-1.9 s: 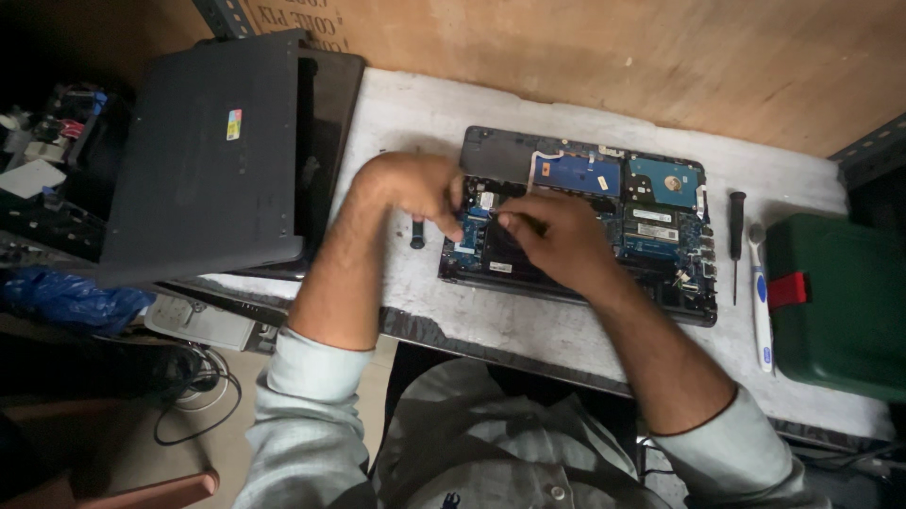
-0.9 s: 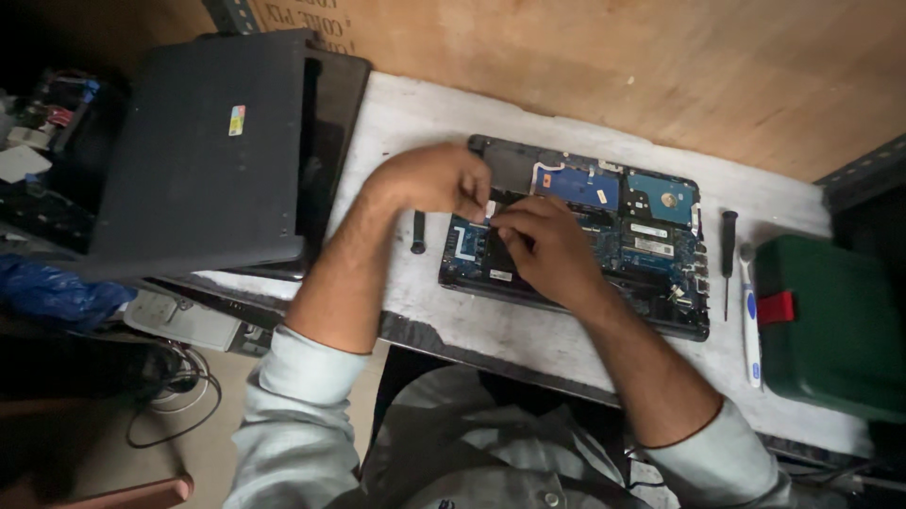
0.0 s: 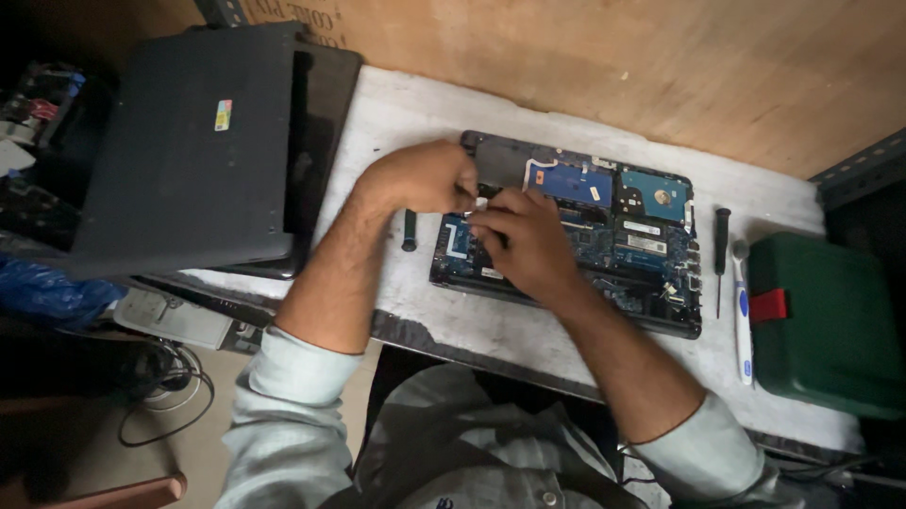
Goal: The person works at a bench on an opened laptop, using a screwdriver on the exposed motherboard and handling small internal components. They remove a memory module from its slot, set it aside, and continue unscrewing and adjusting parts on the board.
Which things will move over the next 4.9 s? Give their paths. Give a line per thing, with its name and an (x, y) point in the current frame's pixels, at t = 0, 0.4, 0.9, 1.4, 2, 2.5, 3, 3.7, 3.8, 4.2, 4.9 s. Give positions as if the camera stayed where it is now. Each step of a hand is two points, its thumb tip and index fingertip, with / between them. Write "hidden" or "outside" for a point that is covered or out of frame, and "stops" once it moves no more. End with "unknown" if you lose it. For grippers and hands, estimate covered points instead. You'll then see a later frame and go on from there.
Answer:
right hand: (476, 234)/(472, 223) (494, 235)/(481, 224) (504, 233)/(483, 219) (501, 235)/(481, 225) (503, 236)/(486, 220) (502, 235)/(487, 221) (502, 241)/(482, 227) (501, 242)/(482, 230) (502, 234)/(490, 222) (490, 234)/(482, 222) (486, 228)/(482, 216)

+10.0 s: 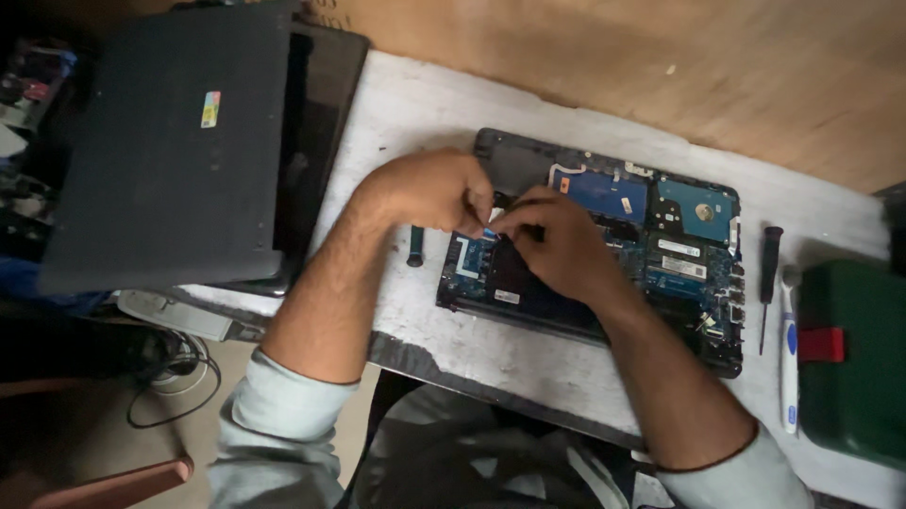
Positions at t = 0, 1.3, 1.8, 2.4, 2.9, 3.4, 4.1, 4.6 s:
left hand: (475, 237)/(480, 222) (485, 233)/(481, 219) (480, 238)/(488, 228) (474, 237)/(484, 232) (474, 222)/(484, 211) (481, 203)/(481, 191) (484, 223)/(480, 201) (489, 212)/(484, 197)
right hand: (515, 236)/(496, 228) (520, 214)/(513, 209) outside outside (506, 241)/(499, 228) (509, 253)/(488, 239) (515, 250)/(495, 238) (514, 257)/(492, 245)

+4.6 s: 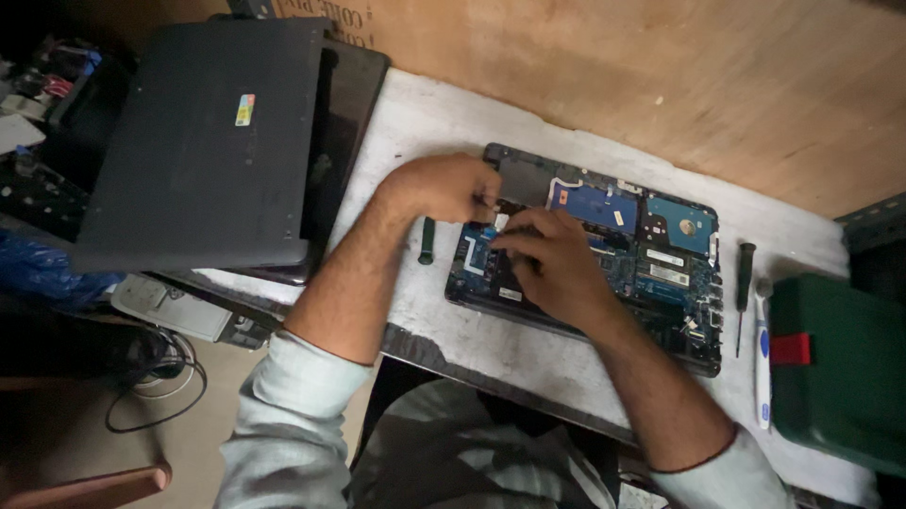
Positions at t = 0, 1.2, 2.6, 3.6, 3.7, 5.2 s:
dark green precision screwdriver: (428, 238) (428, 238) (428, 238) (428, 238) (428, 238) (576, 258)
left hand: (493, 221)/(488, 208) (466, 263)/(451, 242) (462, 281)/(454, 244) (448, 215)/(424, 192) (435, 194)/(407, 169) (412, 233)/(405, 225)
right hand: (516, 262)/(497, 250) (488, 266)/(488, 239) (487, 278)/(492, 243) (492, 263)/(500, 239) (507, 242)/(514, 231) (546, 236)/(563, 225)

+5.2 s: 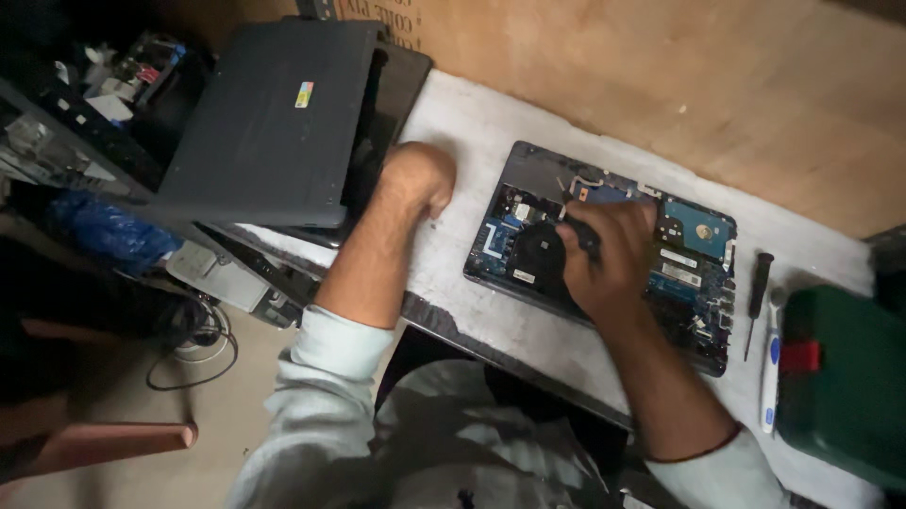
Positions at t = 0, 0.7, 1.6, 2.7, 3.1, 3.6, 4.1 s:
dark green precision screwdriver: (578, 228) (588, 238) (582, 241) (580, 239) (587, 241) (590, 231) (589, 207)
left hand: (438, 219)/(432, 211) (426, 200)/(425, 199) (431, 214)/(431, 216) (450, 170)/(451, 169) (437, 209)/(448, 206) (473, 181)/(481, 178) (509, 139)/(511, 147)
right hand: (558, 223)/(575, 212) (556, 225)/(570, 210) (550, 227)/(562, 214) (547, 229)/(560, 213) (554, 226)/(571, 215) (559, 224)/(578, 213) (587, 215)/(618, 197)

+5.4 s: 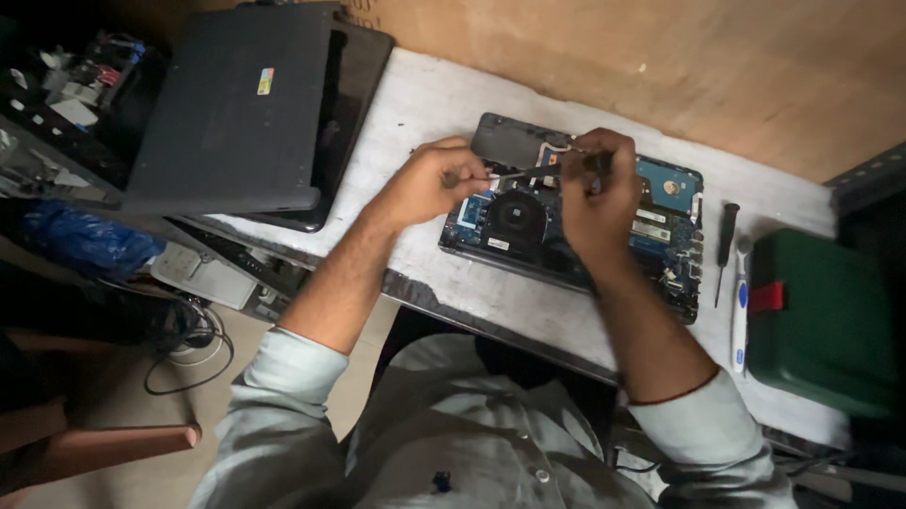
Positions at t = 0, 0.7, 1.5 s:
dark green precision screwdriver: (555, 170) (559, 164) (528, 185)
left hand: (489, 186)/(485, 177) (487, 198)/(483, 189) (464, 136)/(469, 134)
right hand: (570, 155)/(587, 141) (541, 168)/(581, 125) (512, 196)/(551, 145)

